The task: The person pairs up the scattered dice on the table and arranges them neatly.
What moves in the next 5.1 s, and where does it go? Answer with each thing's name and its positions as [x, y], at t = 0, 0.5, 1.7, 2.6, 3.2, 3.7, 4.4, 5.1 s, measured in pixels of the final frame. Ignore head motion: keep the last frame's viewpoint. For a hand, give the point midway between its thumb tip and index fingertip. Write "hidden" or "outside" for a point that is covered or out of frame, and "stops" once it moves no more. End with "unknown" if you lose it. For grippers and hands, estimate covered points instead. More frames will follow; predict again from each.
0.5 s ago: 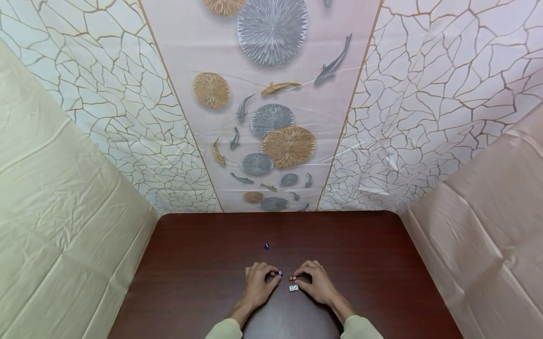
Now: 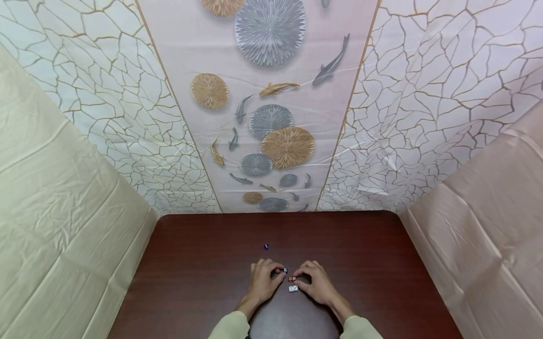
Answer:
right hand: [298, 277] [297, 277] [299, 274] [303, 268] [293, 250] [281, 246] [271, 243] [273, 244]

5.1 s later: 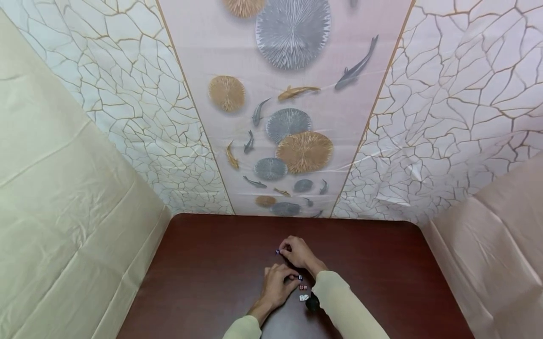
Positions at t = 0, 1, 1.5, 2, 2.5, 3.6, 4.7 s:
blue die: [277, 251] [280, 252] [299, 261] [306, 273] stops
right hand: [285, 249] [285, 248] [304, 260] [311, 272] stops

